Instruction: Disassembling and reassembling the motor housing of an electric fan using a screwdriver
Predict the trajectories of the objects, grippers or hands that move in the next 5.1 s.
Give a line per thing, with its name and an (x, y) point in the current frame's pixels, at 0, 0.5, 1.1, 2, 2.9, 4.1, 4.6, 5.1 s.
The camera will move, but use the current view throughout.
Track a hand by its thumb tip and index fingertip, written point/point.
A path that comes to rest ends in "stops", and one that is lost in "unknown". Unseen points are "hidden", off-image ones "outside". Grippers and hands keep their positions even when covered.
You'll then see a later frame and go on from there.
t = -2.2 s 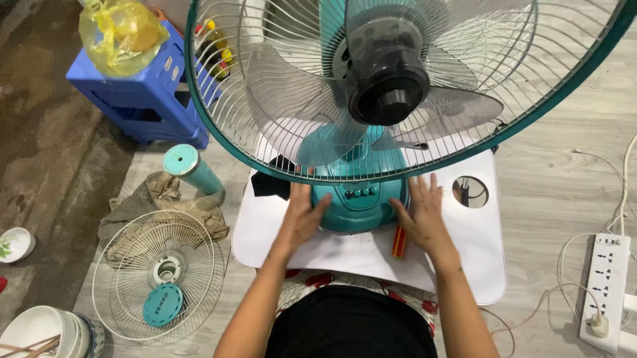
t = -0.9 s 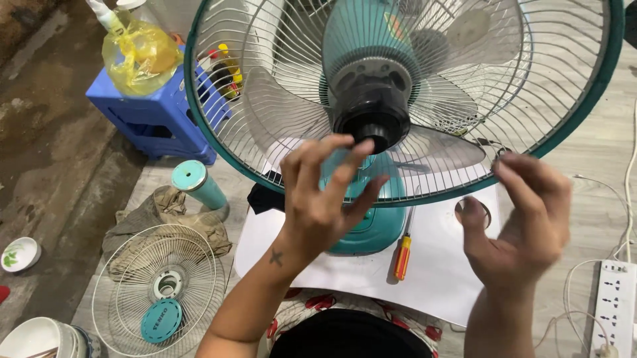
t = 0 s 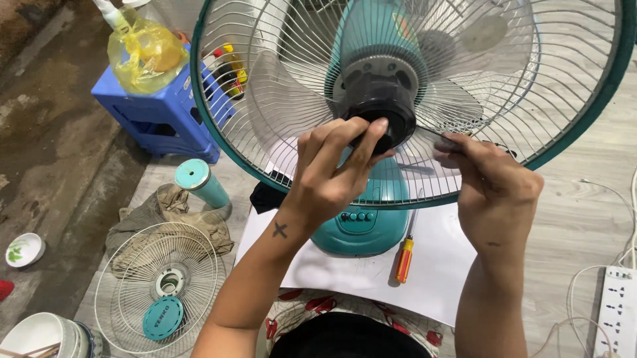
translucent fan blade: (378, 101) (377, 100) (379, 93) (372, 105) (380, 111) (380, 163) (294, 257) (274, 275)
black blade cap: (380, 129) (373, 126) (376, 117) (366, 135) (374, 156) (328, 242) (295, 274) (269, 279)
left hand: (385, 146)/(383, 121) (381, 150)/(399, 126) (337, 84)/(401, 45) (341, 178)/(341, 129) (377, 178)/(359, 117) (330, 254)/(325, 241) (302, 298)/(298, 263) (279, 294)/(273, 267)
right hand: (453, 157)/(447, 136) (478, 122)/(458, 129) (366, 141)/(356, 132) (371, 158)/(397, 156) (387, 189)/(439, 142) (425, 213)/(428, 199) (363, 311)/(354, 289) (339, 311)/(327, 288)

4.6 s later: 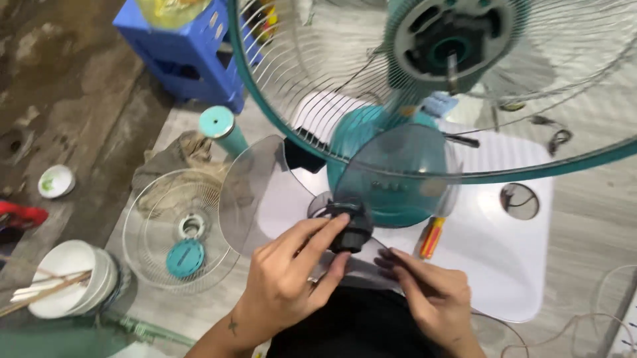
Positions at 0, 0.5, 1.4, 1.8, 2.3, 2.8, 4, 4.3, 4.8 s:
translucent fan blade: (338, 212) (311, 228) (184, 228) (193, 222) (213, 218) stops
black blade cap: (348, 231) (310, 232) (173, 227) (190, 219) (210, 216) stops
teal-rimmed wire fan guard: (453, 35) (453, 35) (453, 35) (453, 35) (453, 35) (465, 7) (468, 17) stops
black ribbed lock nut: (448, 48) (448, 48) (448, 48) (448, 48) (448, 48) (451, 32) (457, 39) (457, 39) (451, 42)
left hand: (344, 255)/(344, 219) (313, 248)/(309, 220) (185, 230)/(168, 225) (195, 222)/(182, 214) (349, 148)/(352, 136) (443, 60)/(487, 9) (477, 59)/(450, 16) (493, 53)/(436, 18) (461, 67)/(433, 12)
right hand: (398, 275)/(392, 251) (371, 270)/(359, 247) (365, 284)/(348, 265) (417, 256)/(404, 243) (632, 239)/outside outside outside outside outside

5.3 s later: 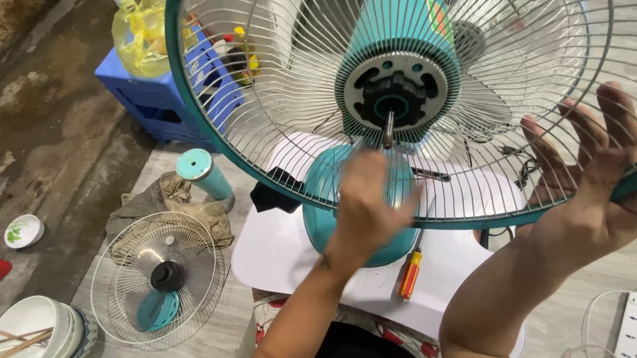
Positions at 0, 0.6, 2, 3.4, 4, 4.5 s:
left hand: (422, 180)/(399, 162) (386, 147)/(368, 86) (377, 161)/(361, 179) (370, 153)/(351, 97) (372, 166)/(348, 103) (372, 186)/(359, 130)
right hand: (626, 149)/(636, 118) (617, 156)/(620, 111) (616, 156)/outside (624, 163)/outside (618, 154)/outside (612, 156)/outside

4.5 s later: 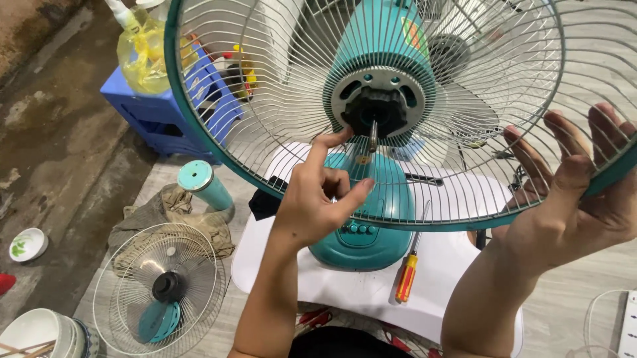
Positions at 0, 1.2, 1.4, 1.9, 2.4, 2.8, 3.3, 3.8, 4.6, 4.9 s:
teal-rimmed wire fan guard: (379, 99) (380, 98) (381, 98) (379, 98) (374, 120) (350, 156) (133, 310) (81, 324) (161, 281) (159, 287)
black ribbed lock nut: (375, 113) (380, 109) (378, 108) (377, 117) (367, 136) (349, 187) (199, 276) (158, 313) (159, 291) (152, 296)
left hand: (364, 187)/(349, 134) (384, 125)/(363, 85) (385, 128)/(365, 91) (401, 132)/(353, 118) (387, 154)/(344, 124) (343, 185)/(335, 173) (204, 272)/(179, 254) (147, 315)/(127, 263) (157, 290)/(150, 254) (152, 299)/(144, 261)
right hand: (583, 148)/(611, 118) (591, 145)/(627, 117) (592, 145)/(628, 117) (600, 156)/(630, 124) (603, 174)/(632, 148) (578, 202)/(596, 177) (321, 281)/(308, 236) (206, 305)/(202, 268) (406, 282)/(412, 262) (411, 281)/(428, 241)

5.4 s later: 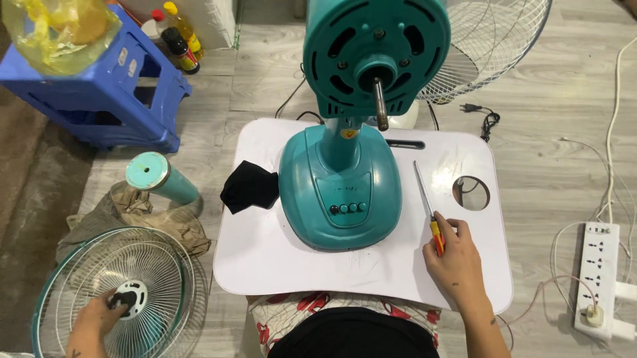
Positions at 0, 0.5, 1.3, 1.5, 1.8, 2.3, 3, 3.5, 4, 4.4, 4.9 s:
teal fan body with motor housing: (347, 129) (347, 129) (355, 136) (358, 136) (356, 136) (355, 136) (356, 138) stops
red and yellow screwdriver: (433, 221) (439, 214) (457, 213) (486, 217) (475, 210) (468, 202) (501, 215) (500, 215) (506, 216) stops
left hand: (125, 309)/(116, 290) (268, 185)/(246, 140) (373, 152)/(344, 109) (385, 145)/(347, 92) (387, 143)/(350, 87) (394, 141)/(355, 85) (389, 143)/(354, 91) (387, 143)/(356, 94) (387, 143)/(356, 96) stops
right hand: (430, 246)/(436, 216) (437, 238)/(445, 209) (459, 239)/(473, 218) (495, 249)/(513, 223) (483, 240)/(502, 212) (478, 233)/(493, 201) (567, 288)/outside (548, 270)/outside (564, 297)/outside (572, 310)/outside (574, 290)/outside

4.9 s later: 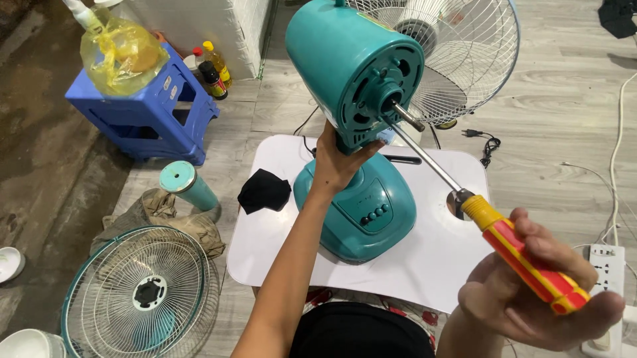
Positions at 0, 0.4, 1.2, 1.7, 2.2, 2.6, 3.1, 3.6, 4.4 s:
red and yellow screwdriver: (474, 204) (481, 202) (482, 198) (480, 198) (483, 199) (484, 201) (501, 218) (500, 244) (520, 242)
small metal screw: hidden hidden hidden hidden hidden (384, 114) (392, 120) (384, 175) (287, 166)
left hand: (382, 147)/(359, 111) (371, 151)/(331, 100) (419, 143)/(430, 108) (413, 135)/(414, 127) (416, 143)/(426, 124) (373, 119)/(398, 104) (388, 116)/(400, 117) (377, 172)/(385, 174) (288, 170)/(280, 161)
right hand: (525, 259)/(613, 303) (531, 254)/(635, 292) (526, 262)/(611, 288) (524, 256)/(593, 274) (530, 244)/(587, 257) (531, 243)/(585, 265) (549, 266)/(621, 290) (550, 270)/(599, 266) (571, 269)/(588, 251)

